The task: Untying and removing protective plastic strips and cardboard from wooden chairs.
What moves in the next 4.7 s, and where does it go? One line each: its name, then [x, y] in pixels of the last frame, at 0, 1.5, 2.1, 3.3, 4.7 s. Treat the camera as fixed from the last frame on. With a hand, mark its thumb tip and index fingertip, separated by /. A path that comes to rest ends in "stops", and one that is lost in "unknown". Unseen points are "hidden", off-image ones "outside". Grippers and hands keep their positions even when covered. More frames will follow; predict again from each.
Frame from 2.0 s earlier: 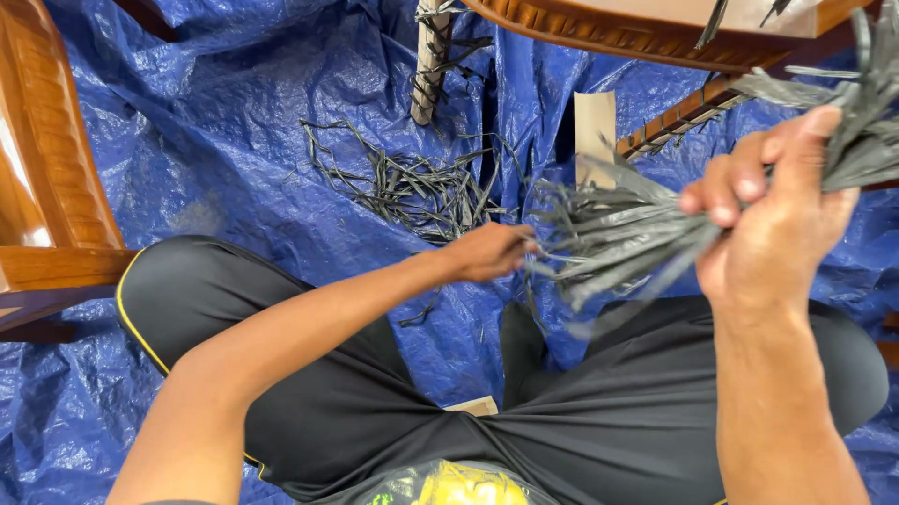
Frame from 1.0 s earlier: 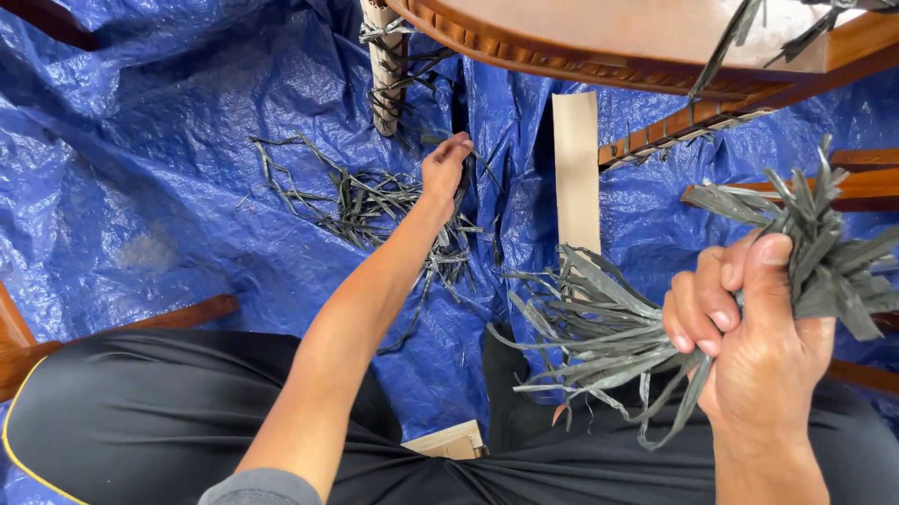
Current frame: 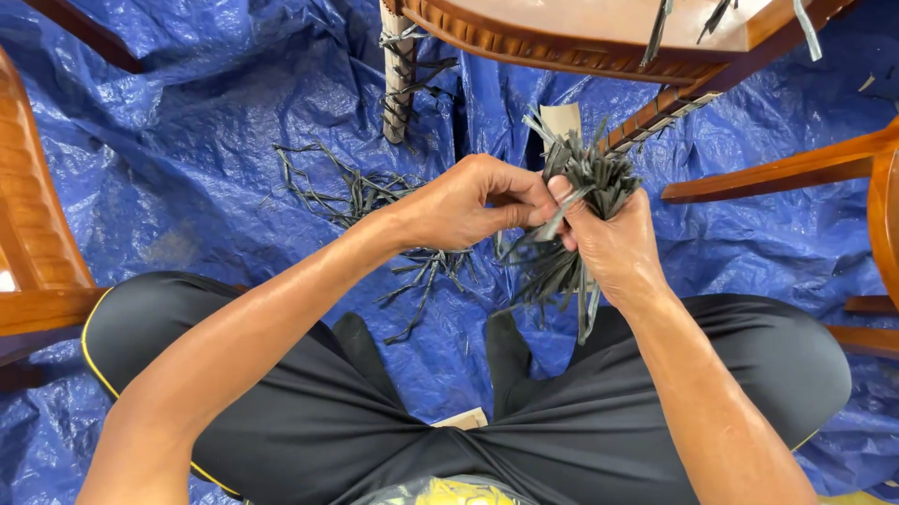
bundle of dark grey plastic strips: [579, 217] [615, 228] [573, 213] [556, 198] [634, 228]
single grey plastic strip: hidden [433, 264] [420, 178] [505, 242] hidden
left hand: [543, 219]/[549, 223] [441, 270]/[444, 265] [424, 172]/[434, 178] [486, 259]/[490, 233] [462, 243]/[460, 231]
right hand: [552, 181]/[553, 205] [597, 166]/[617, 187] [601, 138]/[560, 196] [554, 134]/[539, 158] [663, 171]/[658, 212]

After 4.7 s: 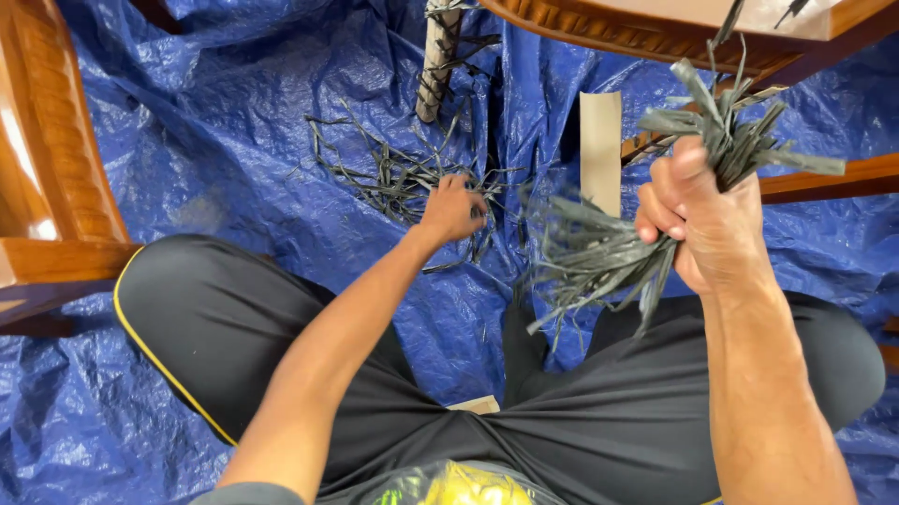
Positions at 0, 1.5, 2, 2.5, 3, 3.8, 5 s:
bundle of dark grey plastic strips: [674, 210] [565, 214] [568, 209] [577, 208] [598, 200] [560, 201] [655, 214]
left hand: [482, 224]/[482, 212] [516, 210]/[537, 201] [514, 220]/[539, 209] [514, 244]/[542, 234] [511, 262]/[539, 258] [562, 167]/[558, 104] [514, 146]/[513, 143]
right hand: [714, 151]/[700, 197] [563, 162]/[553, 176] [567, 155]/[545, 160] [585, 145]/[562, 171] [618, 132]/[596, 157] [538, 173]/[545, 172] [632, 162]/[639, 197]

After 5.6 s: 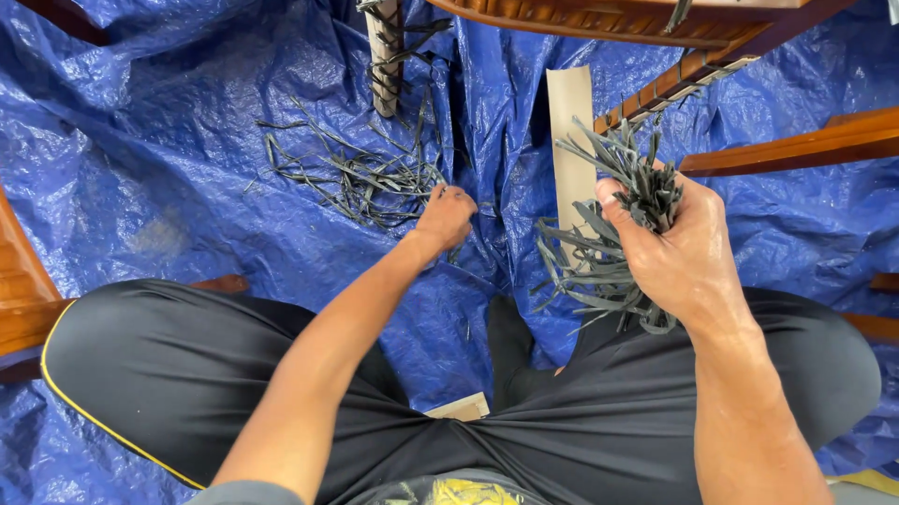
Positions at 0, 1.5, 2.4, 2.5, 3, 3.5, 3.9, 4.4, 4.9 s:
bundle of dark grey plastic strips: [632, 231] [545, 212] [523, 219] [522, 220] [569, 199] [562, 220] [549, 205] [552, 199] [559, 208]
short grey plastic strip: hidden hidden hidden hidden hidden hidden hidden [424, 144] [449, 120]
left hand: [461, 226]/[466, 214] [491, 195]/[489, 182] [489, 168]/[496, 163] [491, 164]/[495, 164] [433, 102]/[434, 96] [435, 141]/[433, 128] [433, 140]/[434, 130] [433, 150]/[421, 149] [444, 132]/[441, 132]
right hand: [601, 193]/[606, 198] [520, 173]/[516, 186] [489, 193]/[492, 194] [485, 198]/[497, 194] [561, 155]/[550, 182] [566, 169]/[574, 224] [549, 165]/[557, 217] [545, 164]/[555, 213] [561, 148]/[560, 195]

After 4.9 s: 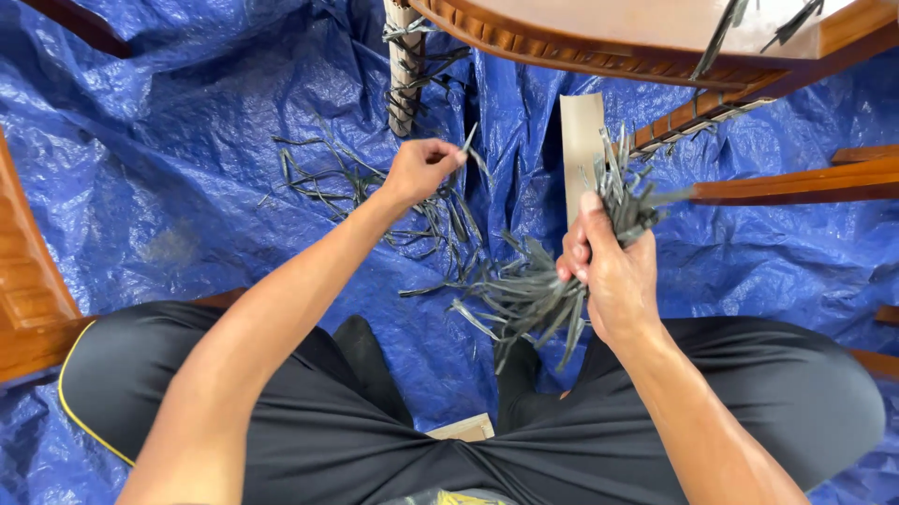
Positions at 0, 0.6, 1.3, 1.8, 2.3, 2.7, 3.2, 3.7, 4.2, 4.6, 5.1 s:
bundle of dark grey plastic strips: [583, 260] [547, 262] [571, 252] [572, 259] [541, 252] [587, 240] [705, 234] [686, 239] [671, 201] [661, 190] [593, 212]
short grey plastic strip: [466, 149] [481, 203] [489, 278] hidden hidden hidden hidden hidden hidden hidden hidden
pair of grey plastic strips: hidden hidden hidden hidden hidden hidden hidden [446, 241] [446, 241] [443, 247] [381, 153]
left hand: [461, 161]/[458, 160] [506, 238]/[495, 250] [500, 301]/[498, 300] [488, 244]/[482, 248] [525, 280]/[509, 277] [582, 294]/[555, 213] [529, 302]/[531, 279] [434, 260]/[439, 256] [448, 241]/[448, 238] [438, 255]/[434, 256] [403, 157]/[397, 177]
right hand: [589, 199]/[585, 246] [520, 223]/[522, 227] [612, 184]/[589, 216] [596, 187]/[565, 192] [512, 222]/[511, 222] [588, 194]/[573, 226] [733, 131]/[697, 176] [720, 152]/[683, 179] [684, 146]/[655, 178] [653, 131]/[637, 163] [565, 139]/[566, 177]

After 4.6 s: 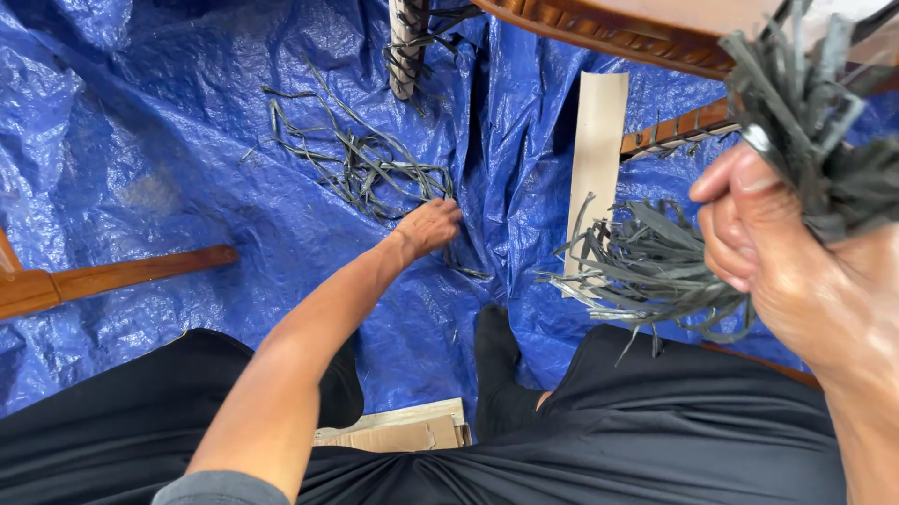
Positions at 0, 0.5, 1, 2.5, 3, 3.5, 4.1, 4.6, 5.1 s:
bundle of dark grey plastic strips: [744, 231] [659, 253] [529, 252] [544, 241] [527, 234] [521, 251] [529, 237] [509, 260] [598, 299]
pair of grey plastic strips: [452, 224] [400, 130] [404, 232] [445, 241] [438, 228] [451, 249] [457, 225] [451, 236] hidden
left hand: [446, 234]/[442, 234] [427, 142]/[417, 163] [470, 252]/[451, 264] [472, 280]/[442, 247] [451, 260]/[453, 240] [469, 265]/[447, 267] [462, 249]/[445, 265] [457, 252]/[467, 253] [392, 254]/[377, 248]
right hand: [754, 160]/[714, 189] [645, 162]/[631, 204] [457, 228]/[480, 178] [550, 128]/[533, 182] [523, 137]/[499, 168] [509, 152]/[500, 180] [509, 140]/[500, 180] [454, 186]/[461, 200] [662, 169]/[627, 234]

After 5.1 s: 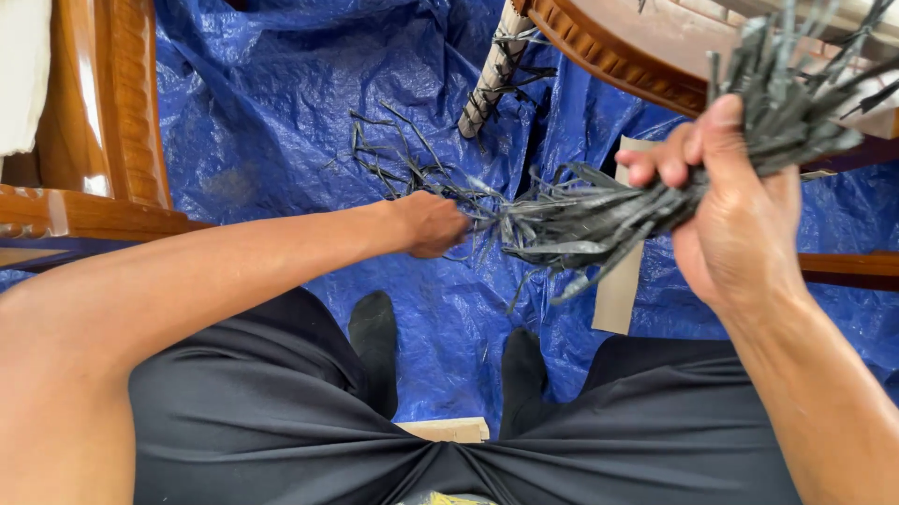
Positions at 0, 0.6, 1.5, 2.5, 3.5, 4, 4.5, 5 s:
bundle of dark grey plastic strips: [681, 189] [611, 204] [625, 178] [647, 205] [742, 175] [647, 191] [620, 190] [621, 176]
small bunch of grey plastic strips: [419, 175] [433, 166] [474, 95] [626, 288] [356, 147] [480, 145] [544, 196] [555, 200]
left hand: [460, 239]/[446, 235] [445, 175]/[449, 166] [485, 124]/[470, 152] [516, 268]/[492, 258] [353, 148]/[352, 162] [488, 111]/[492, 149] [538, 163]/[539, 200] [545, 166]/[547, 208]
right hand: [729, 103]/[698, 156] [601, 154]/[606, 192] [604, 124]/[614, 160] [650, 129]/[631, 147] [816, 87]/[773, 154] [643, 134]/[620, 136] [609, 123]/[593, 113] [608, 124]/[588, 147]

